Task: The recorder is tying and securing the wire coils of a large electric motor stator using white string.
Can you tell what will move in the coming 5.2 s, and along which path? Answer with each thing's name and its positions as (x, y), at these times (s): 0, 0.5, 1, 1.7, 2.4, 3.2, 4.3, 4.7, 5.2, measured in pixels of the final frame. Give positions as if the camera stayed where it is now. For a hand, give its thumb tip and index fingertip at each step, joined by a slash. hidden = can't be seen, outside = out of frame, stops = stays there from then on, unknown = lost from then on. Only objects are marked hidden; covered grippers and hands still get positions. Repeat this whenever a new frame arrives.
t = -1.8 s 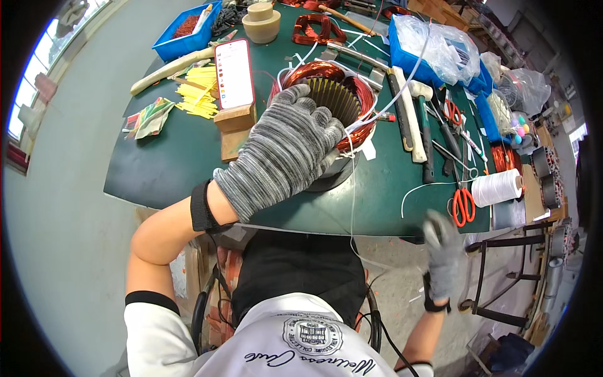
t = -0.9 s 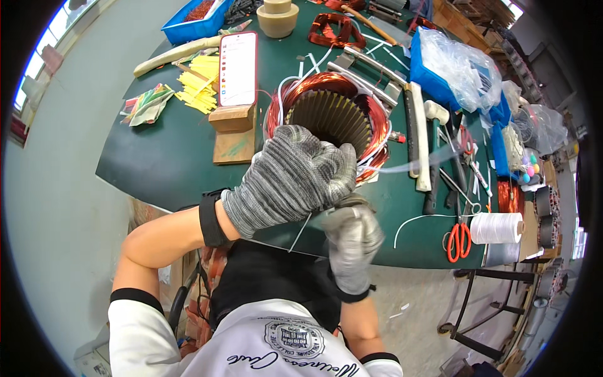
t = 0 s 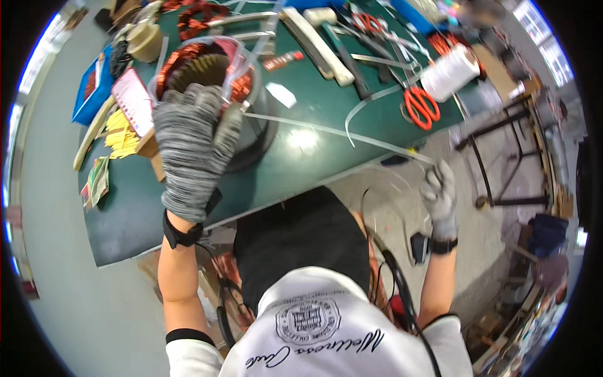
motor stator with copper coils: (212, 94) (211, 105) (208, 110) (206, 111) (206, 109) (213, 109) (219, 97) (212, 104) (213, 105)
length of white string: (339, 134) (286, 168) (284, 173) stops
left hand: (235, 108)/(223, 93) (214, 108)/(201, 96) (171, 121)/(194, 100) (181, 111)/(177, 95) (188, 107)/(180, 93) (213, 108)/(197, 89) (221, 112)/(203, 88) (205, 113)/(196, 90) (202, 117)/(196, 95)
right hand: (440, 164)/(440, 177) (430, 142)/(439, 127) (435, 169)/(440, 153) (440, 253)/(437, 247) (403, 230)/(400, 236) (374, 256)/(372, 254) (433, 312)/(430, 302) (469, 272)/(461, 266) (398, 288)/(399, 288)

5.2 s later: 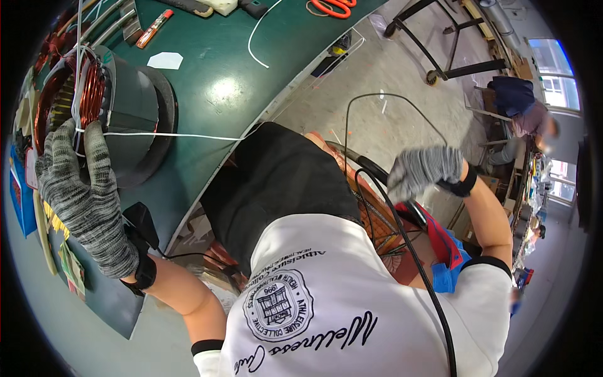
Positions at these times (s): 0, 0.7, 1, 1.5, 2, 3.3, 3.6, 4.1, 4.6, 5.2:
motor stator with copper coils: (104, 115) (99, 122) (100, 119) (91, 133) (103, 118) (96, 126) stops
left hand: (93, 137)/(75, 121) (86, 147)/(67, 131) (83, 148)/(68, 131) (84, 153)/(71, 134) (69, 157)/(44, 146) (345, 160)/(331, 139) (343, 161)/(331, 140) (294, 138)/(279, 128) (332, 146)/(314, 122) (311, 143)/(295, 111)
right hand: (391, 195)/(391, 194) (476, 78)/(449, 52) (482, 33)/(457, 9) (386, 248)/(380, 246) (372, 88)/(365, 93) (336, 156)/(316, 133) (343, 163)/(319, 141) (429, 164)/(419, 163) unknown

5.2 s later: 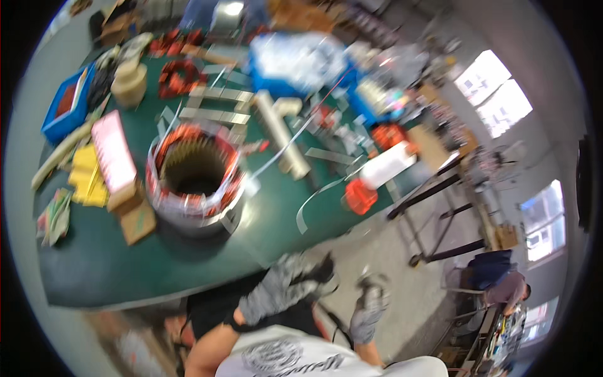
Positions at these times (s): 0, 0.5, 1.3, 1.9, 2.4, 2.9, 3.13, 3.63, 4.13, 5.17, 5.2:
left hand: (313, 287)/(312, 265) (292, 283)/(288, 264) (293, 266)/(281, 253) (311, 284)/(305, 271) (323, 288)/(302, 274) (326, 288)/(307, 270) (316, 289)/(308, 274) (306, 313)/(311, 298) (308, 328)/(307, 324) (276, 314)/(277, 307) (276, 316)/(276, 308)
right hand: (370, 287)/(370, 277) (312, 273)/(304, 262) (282, 257)/(274, 233) (292, 229)/(301, 195) (276, 208)/(272, 194) (290, 189)/(281, 182) (304, 188)/(295, 180) (299, 274)/(289, 266) (364, 289)/(364, 280) (353, 366)/(358, 364) (356, 367)/(360, 364)

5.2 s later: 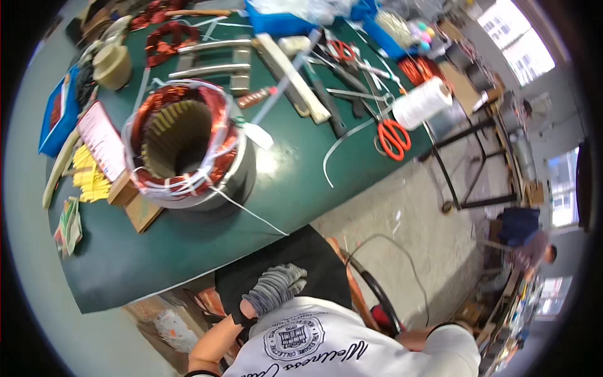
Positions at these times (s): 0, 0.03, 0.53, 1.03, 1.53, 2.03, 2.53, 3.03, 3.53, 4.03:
length of white string: (259, 218) (259, 218) (259, 218) (259, 218) (259, 218) (263, 216) (256, 216) (252, 220) (241, 221) (192, 235)
spool of white string: (422, 104) (422, 104) (422, 104) (422, 104) (422, 104) (422, 104) (414, 79) (401, 56) (401, 56) (388, 51)
left hand: (305, 280)/(306, 270) (305, 281)/(305, 272) (309, 283)/(308, 272) (224, 279)/(227, 259) (201, 252)/(208, 232) (199, 206)/(184, 164) (198, 198)/(183, 163) (192, 199)/(180, 166) (299, 222)/(298, 190) (227, 241)/(228, 229)
right hand: (383, 325)/(388, 322) (386, 325)/(390, 322) (378, 303)/(375, 303) (394, 105)/(383, 101) (401, 179)/(405, 180) (402, 167)/(405, 172) (395, 121)/(396, 124) (355, 110)/(361, 116) (317, 229)/(316, 214) (385, 64)/(403, 50)

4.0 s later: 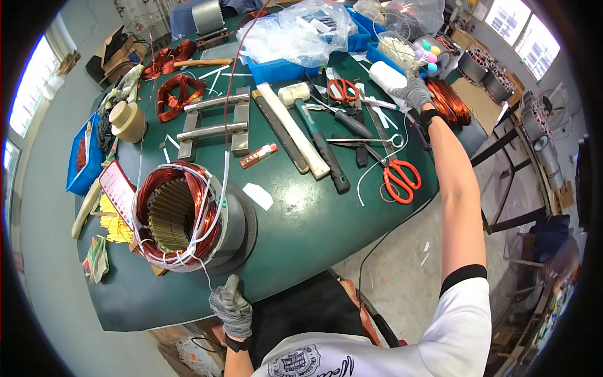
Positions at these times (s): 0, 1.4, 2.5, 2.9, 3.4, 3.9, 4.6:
length of white string: (207, 278) (227, 263) (289, 260) (241, 228) (172, 237) (238, 275) (242, 270)
spool of white string: (389, 79) (412, 107) stops
left hand: (232, 289)/(233, 279) (249, 310)/(252, 283) (221, 248)/(208, 229) (220, 255)/(201, 233) (216, 258)/(207, 247) (193, 264)/(164, 232) (192, 246)/(191, 216)
right hand: (390, 93)/(406, 73) (327, 265)/(319, 245) (222, 202)/(229, 200) (239, 186)/(234, 169) (218, 178)/(241, 144) (266, 199)/(256, 193) (217, 248)/(219, 240)

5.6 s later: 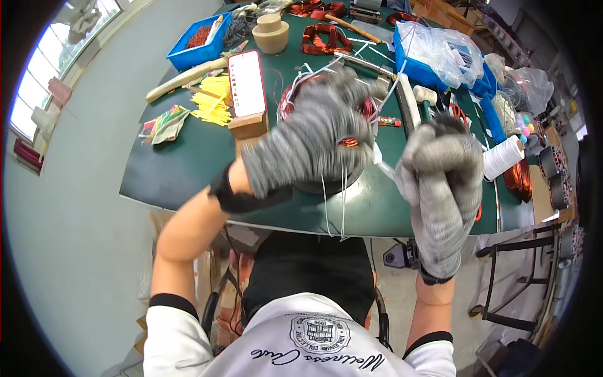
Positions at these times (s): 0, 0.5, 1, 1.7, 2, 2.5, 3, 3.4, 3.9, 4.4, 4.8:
length of white string: (344, 203) (348, 193) (404, 170) (360, 181) (402, 210) (347, 184) (353, 180) (355, 176) (339, 216) (349, 187) (356, 160)
left hand: (360, 151)/(361, 121) (321, 117)/(322, 96) (322, 111)/(321, 94) (335, 118)/(331, 98) (342, 126)/(338, 100) (376, 239)/(377, 224) (351, 164)/(343, 134) (341, 162)/(338, 123) (335, 164)/(337, 138) (332, 174)/(333, 153) (341, 147)/(334, 129)
right hand: (411, 165)/(408, 155) (374, 182)/(377, 169) (483, 311)/(497, 301) (378, 210)/(370, 215) (422, 289)/(419, 298) (384, 165)/(365, 165) (355, 123)/(341, 132) (364, 187)/(341, 190) (374, 172)/(349, 178) (349, 194)/(333, 197) (380, 188)/(365, 192)

